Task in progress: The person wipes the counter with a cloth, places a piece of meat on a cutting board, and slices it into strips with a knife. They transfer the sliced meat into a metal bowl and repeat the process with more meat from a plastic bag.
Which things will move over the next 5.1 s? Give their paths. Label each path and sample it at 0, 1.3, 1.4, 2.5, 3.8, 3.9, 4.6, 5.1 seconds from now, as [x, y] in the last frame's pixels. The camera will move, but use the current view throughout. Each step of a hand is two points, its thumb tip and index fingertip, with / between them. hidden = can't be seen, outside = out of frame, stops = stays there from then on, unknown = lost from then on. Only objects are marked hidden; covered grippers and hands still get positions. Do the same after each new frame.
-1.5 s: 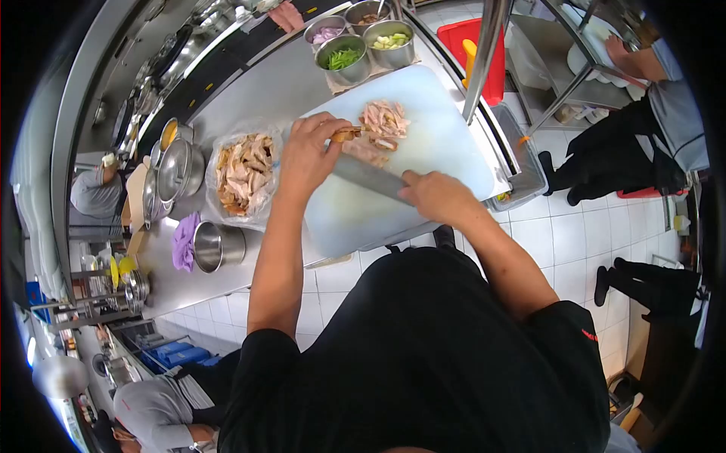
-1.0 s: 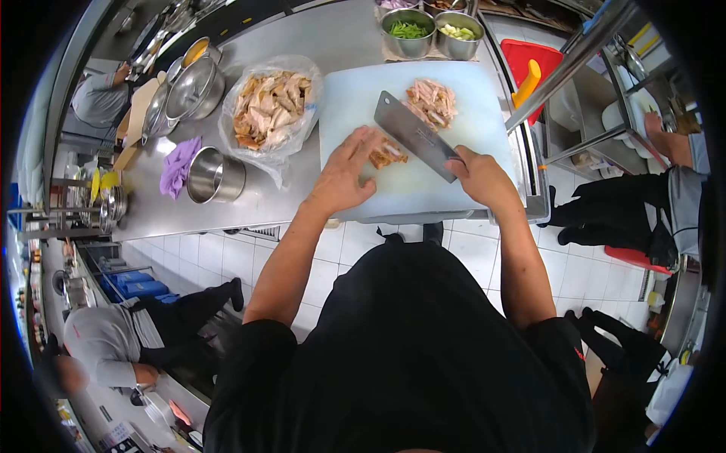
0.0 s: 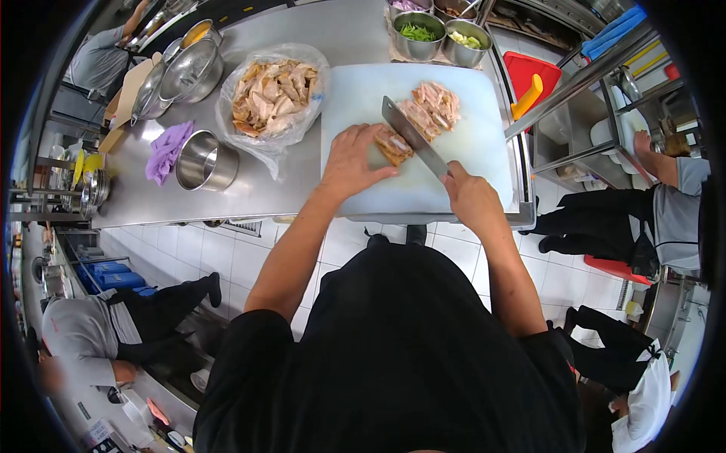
steel cleaver: [415, 137] [399, 131] [403, 132] [391, 132] [370, 121] [374, 128] [381, 120] [387, 164]
brown-edged piece of cooked meat: [394, 146] [397, 151] [397, 152] [394, 154] [387, 160] [386, 160] [383, 154] [400, 149]
left hand: [393, 167]/[380, 126] [385, 143]/[382, 137] [384, 142]/[381, 135] [380, 149]/[379, 141] [377, 156]/[376, 148] [377, 158]/[377, 151] [376, 159]/[377, 152] [435, 120]/[441, 115]
right hand: [446, 179]/[454, 177] [437, 165]/[449, 160] [439, 169]/[451, 164] [426, 168]/[439, 161] [401, 156]/[413, 147] [399, 162]/[414, 157] [407, 152]/[420, 142] [413, 193]/[418, 188]

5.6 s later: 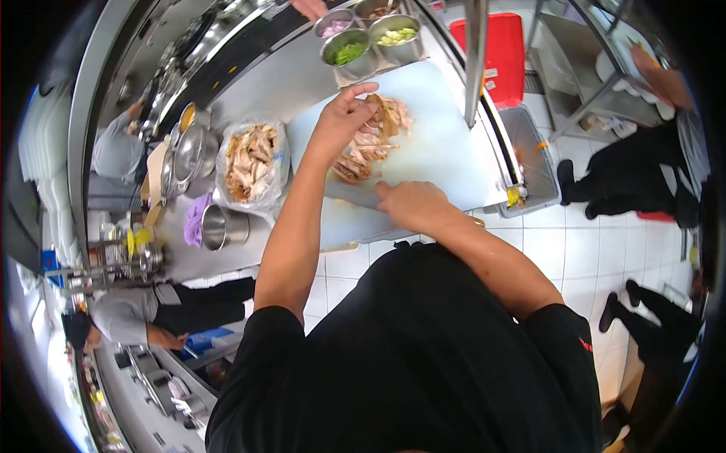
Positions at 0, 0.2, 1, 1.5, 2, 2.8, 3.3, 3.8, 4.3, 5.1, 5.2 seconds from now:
steel cleaver: [349, 194] [376, 166] [361, 165] [348, 165] [337, 160] [331, 159] [325, 163] [333, 157] [393, 103] [375, 142] [364, 136]
pile of sliced meat strips: [372, 138] [372, 138] [372, 138] [372, 138] [372, 138] [372, 138] [372, 138] [372, 138] [379, 129] [366, 132] [352, 125]
flat piece of meat with golden skin: [380, 111] [364, 139] [366, 174] [360, 177] [363, 181] [357, 179] hidden hidden hidden hidden hidden
left hand: [375, 108]/[378, 97] [341, 135]/[339, 121] [358, 179]/[352, 171] [352, 179]/[348, 174] [351, 180]/[348, 175] [346, 179]/[344, 177] [329, 180]/[326, 179] [346, 189]/[344, 179] [377, 188]/[330, 166] [361, 128]/[336, 116] [347, 128]/[324, 117]
right hand: [392, 203]/[388, 194] [411, 177]/[414, 168] [403, 179]/[410, 171] [389, 185]/[397, 175] [379, 182]/[383, 170] [367, 188]/[376, 171] [363, 184]/[371, 172] [362, 176]/[373, 161] [429, 123]/[433, 118] [389, 161]/[405, 164] [382, 166]/[395, 167]

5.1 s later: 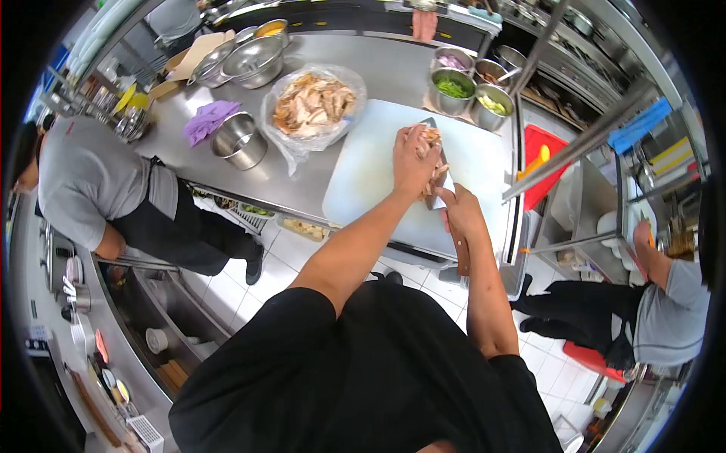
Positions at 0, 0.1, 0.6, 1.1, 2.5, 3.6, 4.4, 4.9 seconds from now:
steel cleaver: [439, 168] [437, 158] [312, 74] [227, 109] [447, 160] [328, 135] [449, 150] [447, 149]
pile of sliced meat strips: [431, 155] [427, 142] [299, 64] [231, 131] [240, 141] stops
small brown meat scraps: hidden hidden hidden [410, 175] [410, 175] [289, 89] hidden hidden
left hand: [437, 150]/[425, 127] [429, 143]/[421, 121] [295, 64]/[270, 50] [209, 114]/[212, 109] [406, 213]/[384, 165] [296, 103]/[290, 82] [271, 106]/[274, 100] [315, 116]/[299, 98]
right hand: [442, 189]/[447, 199] [436, 188]/[441, 196] [321, 112]/[335, 115] [248, 127]/[262, 125] [477, 186]/[477, 193] [348, 160]/[350, 135] [464, 188]/[472, 171] [461, 184]/[471, 169]

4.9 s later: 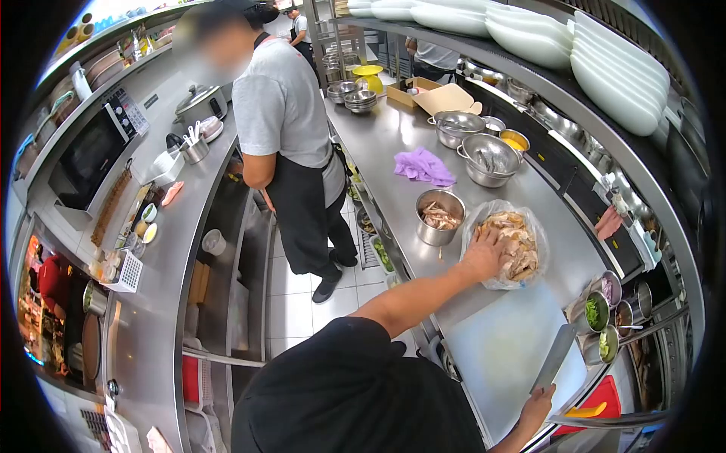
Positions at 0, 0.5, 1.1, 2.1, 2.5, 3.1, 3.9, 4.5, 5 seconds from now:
steel cleaver: [554, 358] [554, 356] [554, 359] [559, 357] [561, 356] [562, 355] [562, 353] [552, 363] [543, 339]
pale piece of cooked meat: hidden hidden hidden hidden hidden hidden [534, 307] [520, 357] [520, 360]
left hand: [506, 261]/[507, 235] [496, 245]/[499, 231] [501, 223]/[499, 217] [500, 233]/[505, 234] [436, 257]/[440, 256] [464, 206]/[463, 203] [542, 297]/[543, 295] [515, 353]/[527, 348] [517, 357]/[523, 352]
right hand: [539, 389]/[553, 383] [539, 387]/[552, 381] [540, 388]/[554, 384] [540, 387]/[548, 387] [543, 384]/[552, 383] [543, 384]/[551, 384] [542, 383]/[551, 383] [534, 398]/[536, 404] [531, 376]/[535, 379]

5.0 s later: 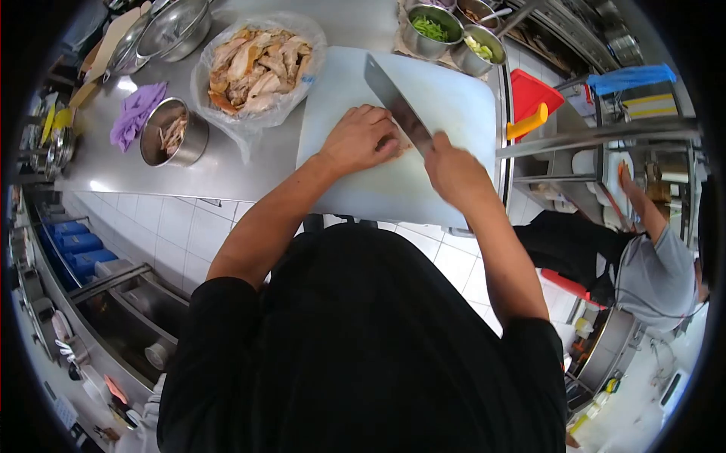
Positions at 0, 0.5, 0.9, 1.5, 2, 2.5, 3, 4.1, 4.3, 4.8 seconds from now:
steel cleaver: [397, 104] [396, 109] [388, 100] [381, 105] [384, 97] [372, 96] [377, 105] [368, 107] [362, 103] [462, 152]
pale piece of cooked meat: [398, 144] [396, 144] [392, 142] [387, 145] [382, 138] [383, 138] [375, 139] [375, 142] [390, 122] [335, 95]
left hand: [391, 144]/[391, 133] [387, 140]/[388, 129] [384, 138]/[385, 130] [380, 142]/[383, 131] [369, 141]/[379, 130] [374, 140]/[375, 133] [365, 143]/[369, 133] [362, 148]/[364, 142] [362, 153]/[362, 147] [422, 137]/[405, 93]
right hand: [428, 151]/[437, 148] [429, 156]/[440, 153] [420, 145]/[430, 141] [407, 153]/[419, 150] [419, 136]/[431, 130] [406, 140]/[417, 136] [407, 147]/[419, 145] [398, 152]/[409, 150] [385, 154]/[395, 154] [464, 192]/[480, 177]

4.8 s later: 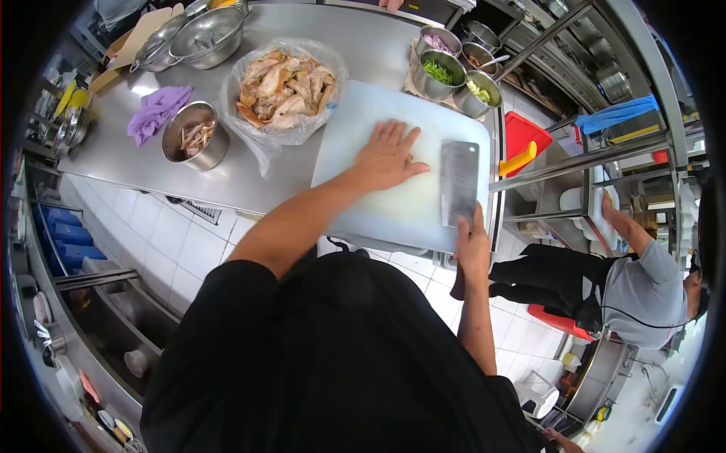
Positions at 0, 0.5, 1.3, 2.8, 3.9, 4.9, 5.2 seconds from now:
steel cleaver: [459, 183] [324, 125] [445, 134] [463, 148] stops
pale piece of cooked meat: [359, 122] [301, 85] hidden hidden hidden hidden hidden
left hand: [426, 168]/[413, 129] [306, 89]/[294, 63] [213, 102]/[207, 101] [299, 90]/[300, 84] [322, 57]/[325, 56] [246, 77]/[235, 77] [294, 77]/[278, 68]
right hand: [460, 218]/[475, 207] [339, 175]/[348, 134] [448, 183]/[458, 162] [460, 193]/[468, 190] stops

